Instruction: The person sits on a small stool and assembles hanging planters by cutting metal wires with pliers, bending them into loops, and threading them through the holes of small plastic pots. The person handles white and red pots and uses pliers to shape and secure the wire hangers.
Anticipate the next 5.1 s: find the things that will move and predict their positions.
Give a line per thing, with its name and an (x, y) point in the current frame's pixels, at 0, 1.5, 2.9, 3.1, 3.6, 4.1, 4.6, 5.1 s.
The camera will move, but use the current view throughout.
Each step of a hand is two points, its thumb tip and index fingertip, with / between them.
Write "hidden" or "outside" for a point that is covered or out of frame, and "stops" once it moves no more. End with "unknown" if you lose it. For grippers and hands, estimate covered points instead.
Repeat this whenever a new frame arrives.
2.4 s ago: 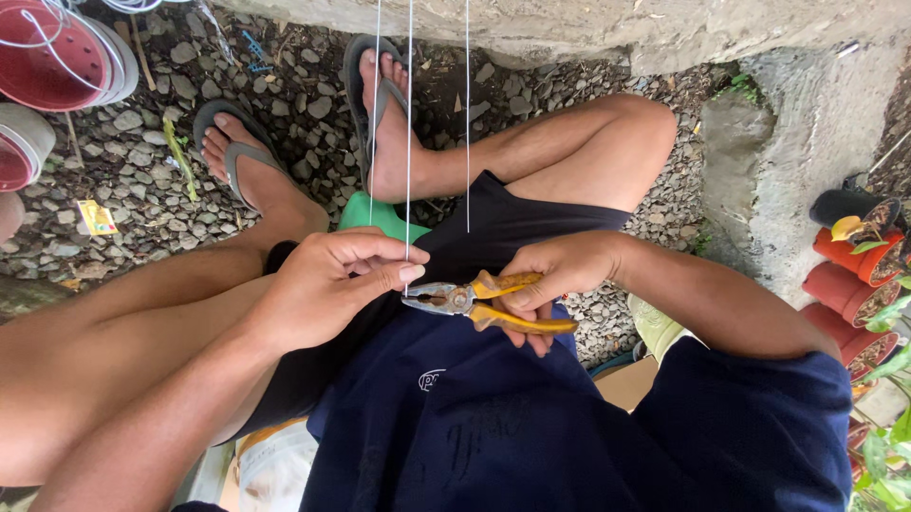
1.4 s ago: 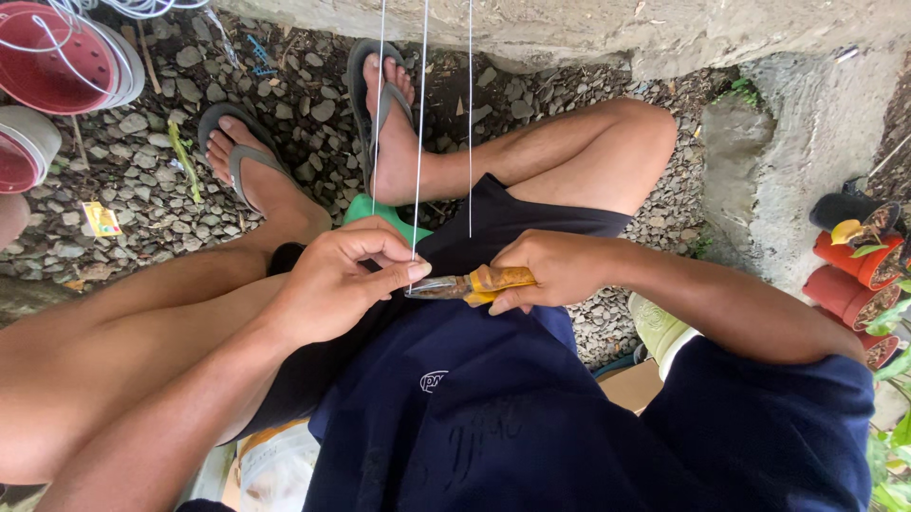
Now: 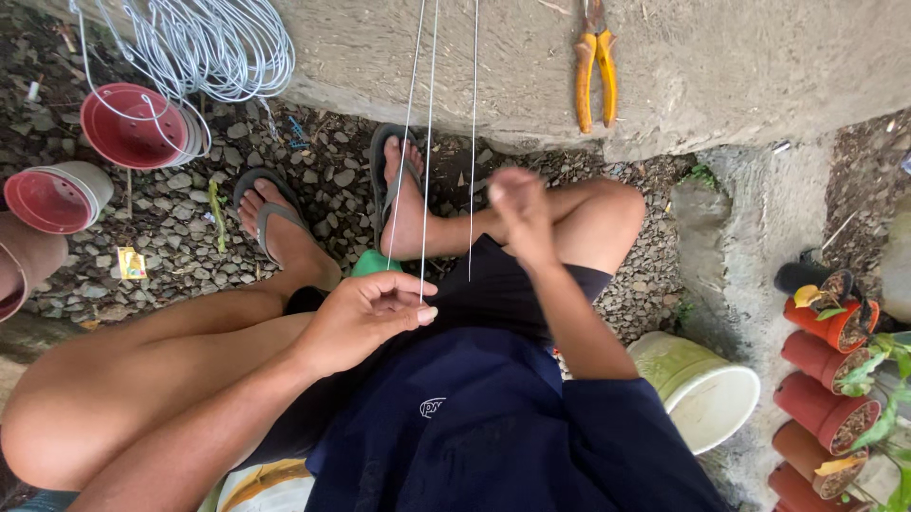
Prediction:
yellow-handled pliers: (595, 54) (595, 54) (579, 53) (577, 145) (508, 328) (505, 320) stops
three-strand metal wire hanger: (430, 114) (484, 149) (466, 93) (463, 120) (468, 171) stops
left hand: (425, 317)/(433, 295) (422, 245)/(402, 223) (450, 270)/(456, 254) (451, 274)/(460, 255) (463, 293)/(474, 274) (454, 295)/(466, 277) stops
right hand: (494, 188)/(499, 174) (469, 169)/(462, 183) (590, 84)/(616, 60) (599, 172)/(597, 158) (539, 352)/(538, 332) (534, 345)/(520, 318) (530, 344)/(519, 318) (528, 345)/(537, 327)

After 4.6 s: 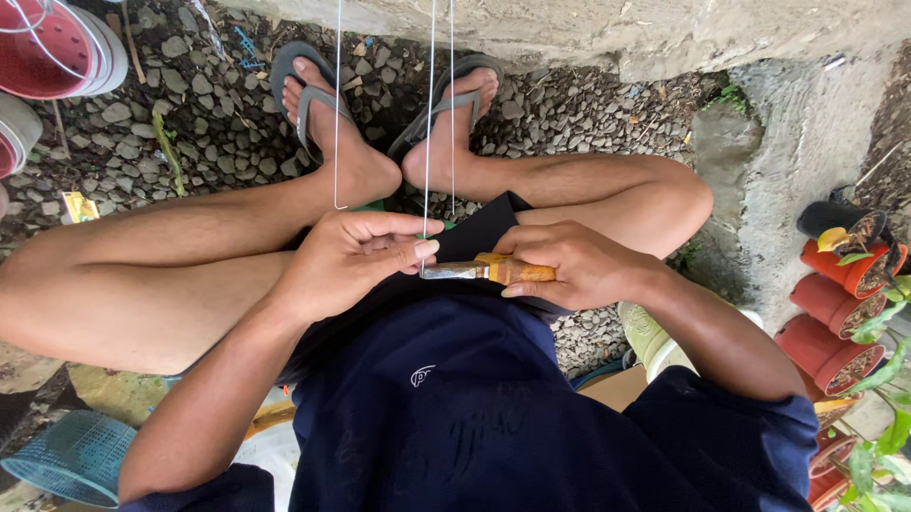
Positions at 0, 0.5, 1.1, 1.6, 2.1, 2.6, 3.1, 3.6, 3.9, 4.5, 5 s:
yellow-handled pliers: (491, 270) (492, 270) (489, 273) (485, 272) (485, 263) (488, 251) (497, 261) (478, 294) stops
three-strand metal wire hanger: (430, 107) (431, 98) (431, 91) (432, 75) (428, 75) (425, 80) (416, 91) (412, 101) (411, 103) stops
left hand: (424, 250)/(439, 228) (424, 250)/(438, 228) (423, 248)/(437, 228) (422, 242)/(434, 238) (426, 240)/(435, 244) (428, 243)/(437, 247) (411, 242)/(426, 239) (409, 245)/(423, 244) (406, 251)/(421, 251) (410, 256)/(421, 258) (418, 258)/(419, 259)
right hand: (508, 300)/(497, 271) (506, 301)/(517, 280) (502, 305)/(503, 265) (496, 290)/(491, 257) (504, 268)/(503, 231) (506, 253)/(512, 216) (509, 293)/(510, 282) (504, 300)/(506, 324) (500, 292)/(514, 322) (496, 297)/(508, 318) (488, 314)/(494, 315)

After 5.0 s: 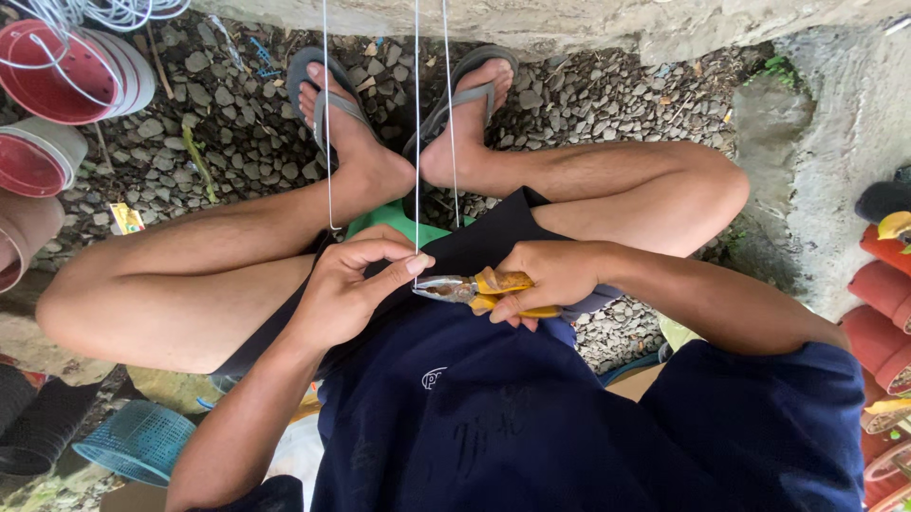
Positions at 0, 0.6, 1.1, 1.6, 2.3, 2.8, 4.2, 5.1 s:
yellow-handled pliers: (484, 292) (489, 262) outside outside outside outside (618, 11) (528, 282)
three-strand metal wire hanger: (417, 111) (407, 87) outside outside outside outside (432, 53) (438, 118)
left hand: (421, 266)/(423, 267) (407, 248)/(421, 245) (413, 259)/(423, 232) (434, 255)/(446, 233) (404, 219)/(415, 201) (374, 204)/(354, 172) (452, 226)/(466, 204) (448, 261)/(464, 243)
right hand: (496, 319)/(503, 319) (509, 284)/(509, 278) outside (414, 117)/(404, 115) (483, 85)/(478, 106) (422, 115)/(425, 127) (627, 50)/(621, 25) (551, 317)/(529, 283)

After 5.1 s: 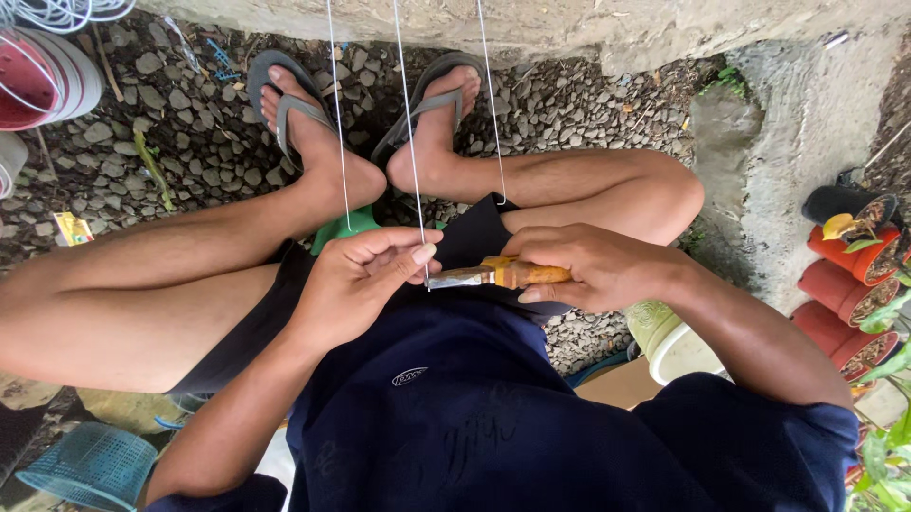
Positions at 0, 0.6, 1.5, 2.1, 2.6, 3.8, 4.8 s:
yellow-handled pliers: (501, 273) (501, 277) (496, 276) (494, 258) (496, 258) (490, 289) (509, 218)
three-strand metal wire hanger: (407, 111) (408, 111) (412, 106) (410, 102) (401, 103) (395, 113) outside
left hand: (421, 254)/(437, 236) (423, 254)/(438, 236) (422, 248)/(436, 241) (425, 254)/(441, 245) (415, 251)/(428, 242) (412, 267)/(423, 259) (404, 238)/(418, 234)
right hand: (524, 307)/(503, 274) (526, 308)/(516, 281) (507, 289)/(505, 261) (514, 253)/(515, 214) (513, 290)/(513, 258) (505, 304)/(530, 316) (516, 238)/(507, 218)

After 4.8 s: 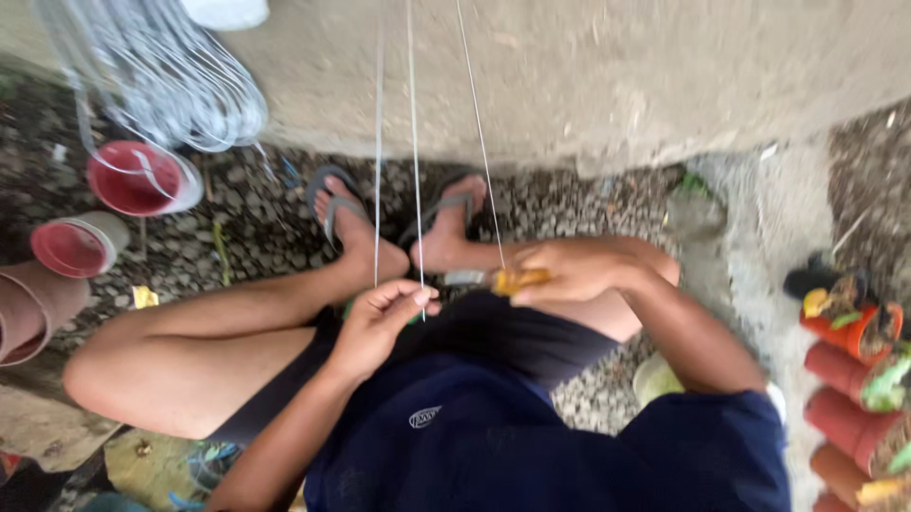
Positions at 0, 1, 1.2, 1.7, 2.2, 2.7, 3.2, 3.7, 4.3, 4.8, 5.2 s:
yellow-handled pliers: (510, 282) (543, 61) stops
three-strand metal wire hanger: (414, 121) (378, 85) (389, 75) (382, 62) (393, 54) (385, 39) (387, 36) (375, 36) (374, 21) (378, 9) (372, 10)
small red plastic pot: (135, 178) (135, 178) (135, 178) (170, 217) (185, 212) (143, 205) (167, 228) (232, 293) (156, 278) (100, 273) (119, 268)
left hand: (424, 297)/(434, 296) (436, 315)/(437, 290) (418, 328)/(416, 299) (173, 228)/(142, 218) (157, 222)/(146, 220) (123, 229)/(115, 230) (141, 248)/(140, 243) (191, 293)/(195, 282) (150, 297)/(148, 287) (95, 292)/(97, 296) (143, 290)/(140, 280)
right hand: (516, 296)/(508, 283) (444, 286)/(436, 277) (441, 272)/(433, 268) (456, 255)/(444, 251) (464, 252)/(456, 244) (457, 253)/(449, 245) (449, 245)/(439, 241) (447, 243)/(438, 238) (436, 247)/(429, 243) (431, 246)/(425, 242) (427, 246)/(420, 242)

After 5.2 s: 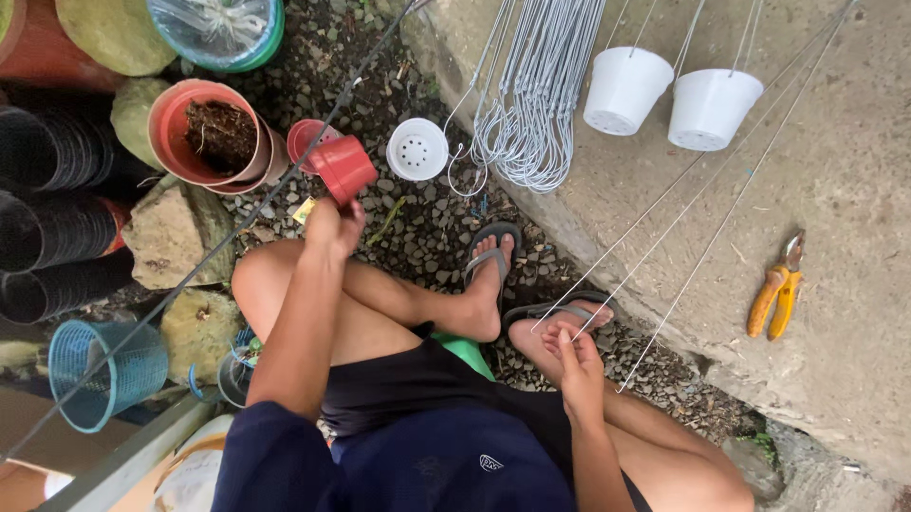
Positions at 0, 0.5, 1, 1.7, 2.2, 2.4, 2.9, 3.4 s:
three-strand metal wire hanger: (712, 178) (684, 203) (684, 203) (684, 203) (684, 203) (684, 203) (637, 281) (659, 293)
small red plastic pot: (343, 169) (450, 274) (528, 319) (532, 324) (525, 329) (520, 350) (540, 383) (549, 391)
left hand: (339, 194)/(344, 186) (410, 264)/(435, 247) (472, 288)/(498, 259) (480, 340)/(480, 335) (481, 329)/(482, 321) (486, 346)/(488, 340) (513, 374)/(511, 370) (526, 362)/(526, 365)
right hand: (565, 336)/(558, 326) (587, 335)/(609, 324) (489, 369)/(575, 299) (519, 373)/(527, 311) (607, 345)/(621, 334) (569, 352)/(576, 337) (551, 347)/(549, 343) (540, 363)/(545, 363)

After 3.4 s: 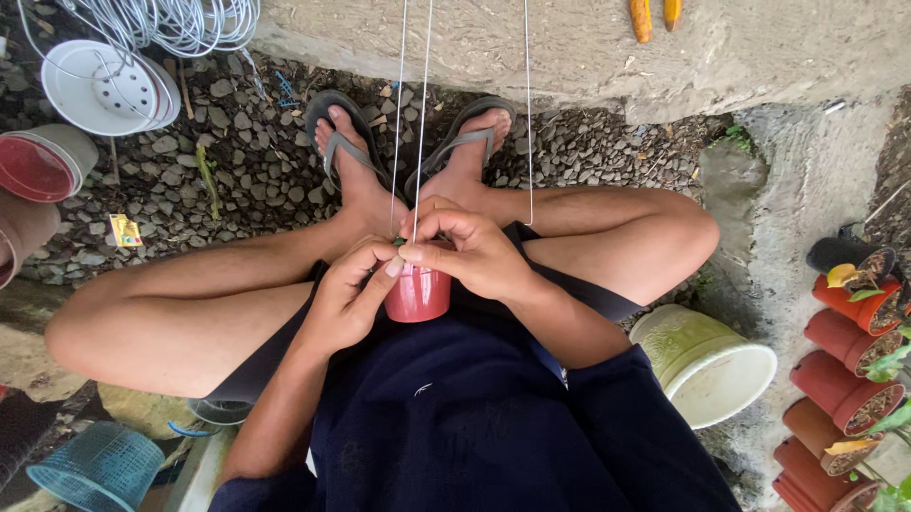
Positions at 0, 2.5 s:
yellow-handled pliers: (656, 14) (684, 44)
three-strand metal wire hanger: (424, 100) (433, 116)
left hand: (398, 264)/(405, 265) (417, 293)/(416, 283)
right hand: (411, 256)/(417, 252) (675, 51)/(675, 30)

